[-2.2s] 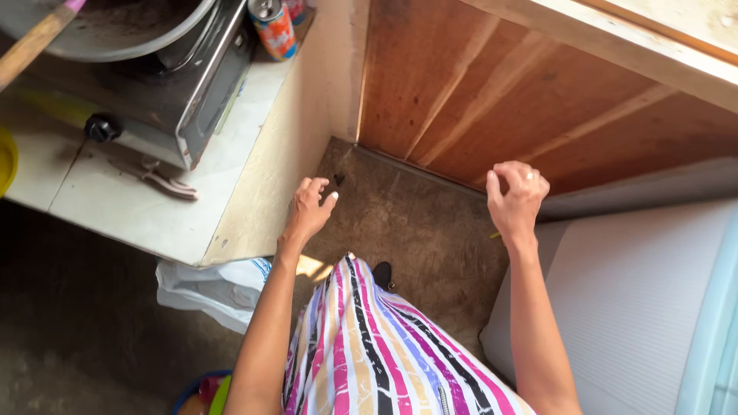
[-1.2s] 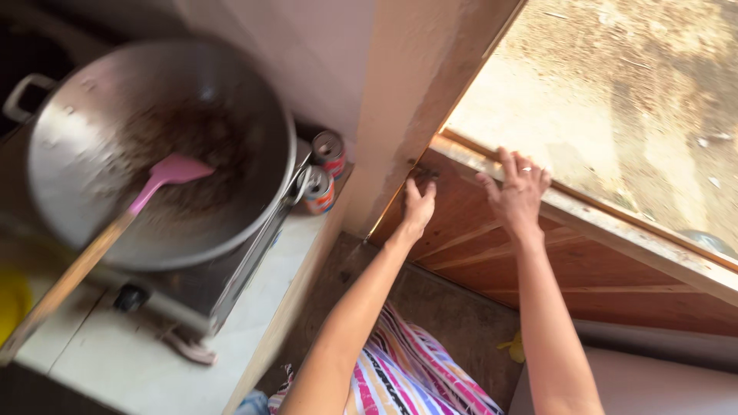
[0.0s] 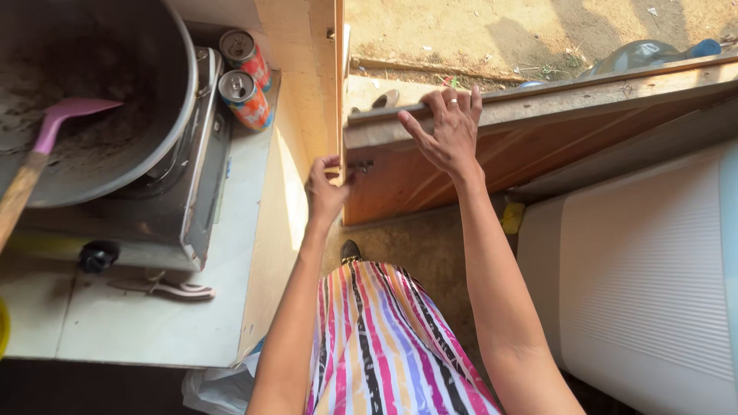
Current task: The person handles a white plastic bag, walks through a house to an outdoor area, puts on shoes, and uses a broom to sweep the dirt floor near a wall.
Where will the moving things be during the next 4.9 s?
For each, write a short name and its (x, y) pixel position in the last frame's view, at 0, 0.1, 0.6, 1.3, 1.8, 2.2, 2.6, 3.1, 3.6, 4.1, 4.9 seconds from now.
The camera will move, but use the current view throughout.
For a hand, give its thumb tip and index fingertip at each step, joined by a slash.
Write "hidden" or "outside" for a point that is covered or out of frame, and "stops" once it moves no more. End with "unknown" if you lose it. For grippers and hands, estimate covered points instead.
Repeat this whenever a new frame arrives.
wooden lower half-door: (507, 144) (508, 152) (540, 218) (586, 288) (620, 264) (612, 264) (612, 264) hidden hidden hidden hidden
dark brown ankle boot: (355, 112) (355, 112) (355, 112) (355, 112) (355, 112) (355, 112) (355, 112) (355, 112) (361, 128) (373, 124) (375, 109)
left hand: (359, 173)/(337, 157) (371, 206)/(349, 179) (421, 323)/(436, 274) (488, 336)/(498, 293) (459, 213)/(449, 190) (423, 141)/(408, 127) (410, 110)/(396, 104) (381, 127)/(377, 122) (361, 139)/(361, 138) (375, 129)/(375, 133) (367, 127)/(357, 125)
right hand: (402, 113)/(425, 101) (409, 139)/(432, 134) (521, 294)/(554, 276) (685, 404)/(711, 405) (690, 298)/(735, 317) (525, 99)/(535, 89) (452, 77)/(453, 70) (404, 112)/(404, 107) (390, 106)/(387, 104) (378, 110)/(370, 107) (380, 103)/(376, 102)

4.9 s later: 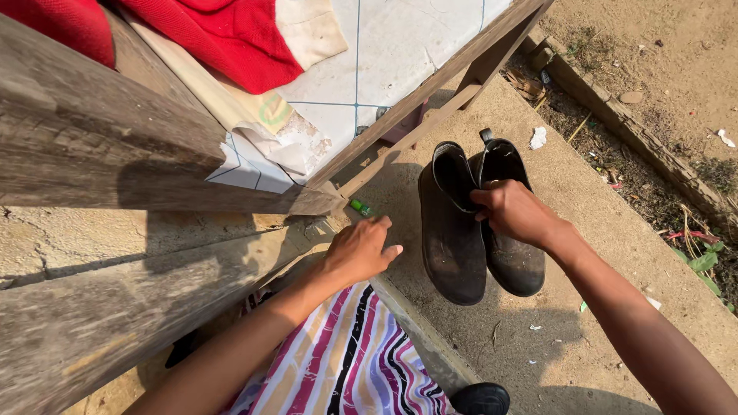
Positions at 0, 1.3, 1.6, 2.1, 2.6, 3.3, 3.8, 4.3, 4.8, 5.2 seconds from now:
dark brown ankle boot: (452, 227) hidden hidden (354, 163) (354, 163) hidden hidden hidden hidden hidden
dark brown ankle boot: (510, 219) hidden hidden (402, 128) (402, 128) hidden hidden hidden hidden hidden
small green bottle: (362, 209) (362, 209) (362, 209) (377, 226) (492, 203) hidden hidden hidden hidden hidden
left hand: (399, 248)/(387, 221) (355, 273)/(345, 248) (362, 273)/(352, 248) (361, 275)/(350, 239) (482, 245)/(477, 160) unknown
right hand: (485, 212)/(478, 204) (367, 135)/(367, 127) (379, 219)/(381, 206) (389, 236)/(363, 214) (480, 248)/(473, 170) unknown

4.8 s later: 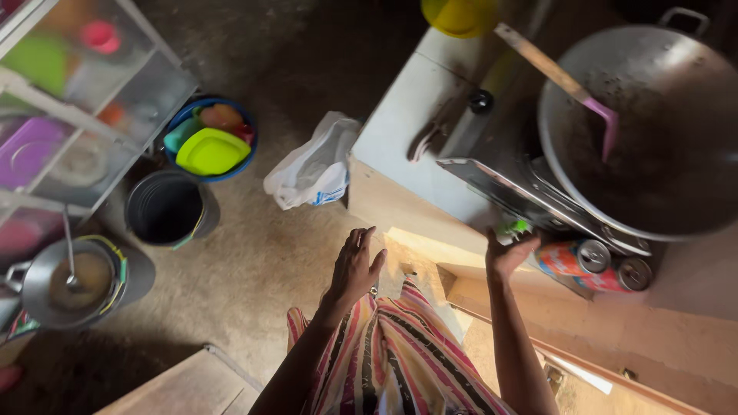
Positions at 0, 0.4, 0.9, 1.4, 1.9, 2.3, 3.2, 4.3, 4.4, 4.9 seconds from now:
green and yellow broom with wooden handle: hidden outside outside outside outside outside outside (303, 400) (322, 352) (401, 406)
left hand: (385, 251)/(374, 228) (332, 266)/(329, 273) (222, 343)/(226, 354) outside outside outside outside outside outside outside
right hand: (492, 228)/(530, 228) (358, 267)/(364, 252) (259, 333)/(253, 322) outside outside outside outside (272, 391)/(278, 404) (293, 377)/(299, 389) outside

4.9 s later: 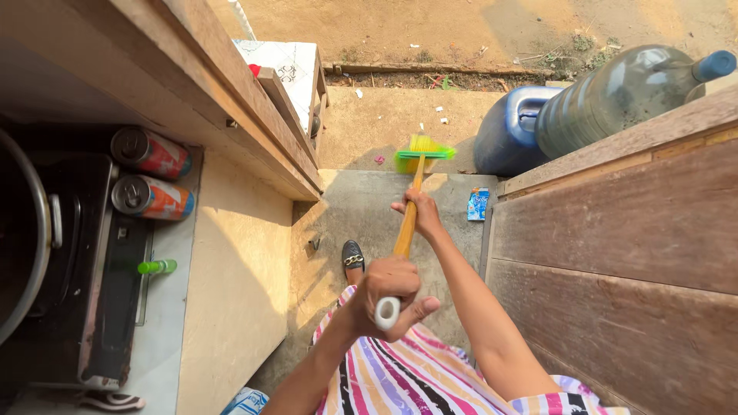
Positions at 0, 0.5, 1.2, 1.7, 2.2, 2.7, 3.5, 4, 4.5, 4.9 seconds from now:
green and yellow broom with wooden handle: (407, 225) (370, 106) (414, 61) (431, 57) (450, 48) (396, 56) (493, 47) (452, 39) (454, 38) (443, 65)
left hand: (440, 305)/(393, 300) outside/(425, 18) outside outside outside outside outside outside outside outside
right hand: (392, 202)/(408, 201) (366, 83)/(373, 90) (399, 67)/(410, 73) (424, 53)/(430, 57) (443, 47)/(451, 48) (386, 63)/(392, 60) (482, 48)/(492, 48) (438, 39)/(451, 43) (440, 29)/(456, 36) (434, 73)/(439, 74)

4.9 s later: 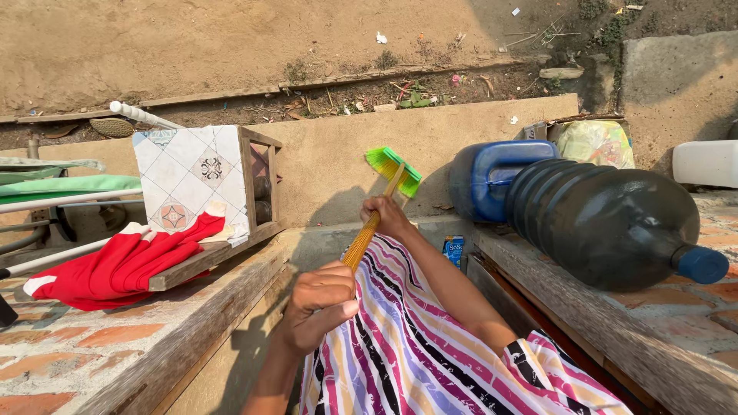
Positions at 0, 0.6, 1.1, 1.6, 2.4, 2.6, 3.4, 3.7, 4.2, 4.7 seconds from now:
green and yellow broom with wooden handle: (370, 226) (397, 203) (378, 244) (394, 305) outside outside outside outside outside outside
left hand: (361, 306)/(336, 312) (392, 282)/(360, 298) (349, 370)/(319, 389) outside outside outside outside outside outside outside
right hand: (367, 215)/(373, 217) (378, 184)/(402, 191) (356, 219)/(381, 218) (397, 247)/(389, 249) outside outside outside outside outside outside

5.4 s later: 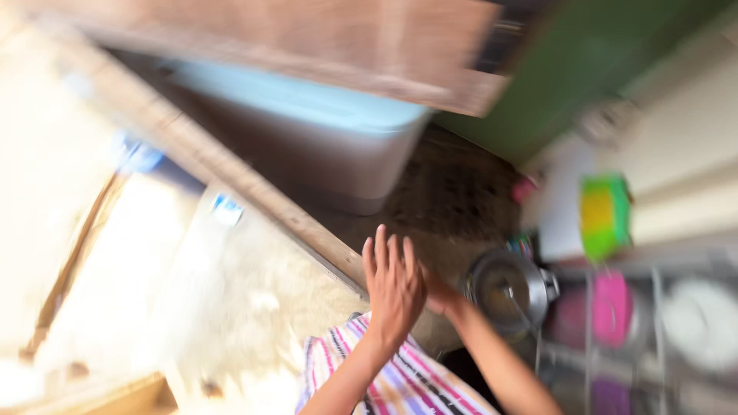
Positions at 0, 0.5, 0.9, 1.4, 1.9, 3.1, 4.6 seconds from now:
wooden lower half-door: (219, 173) (113, 259) (58, 283) (18, 265) outside outside hidden
left hand: (412, 270)/(402, 240) outside outside outside outside outside outside
right hand: (397, 275)/(389, 257) (204, 375)/(126, 376) outside outside outside outside outside

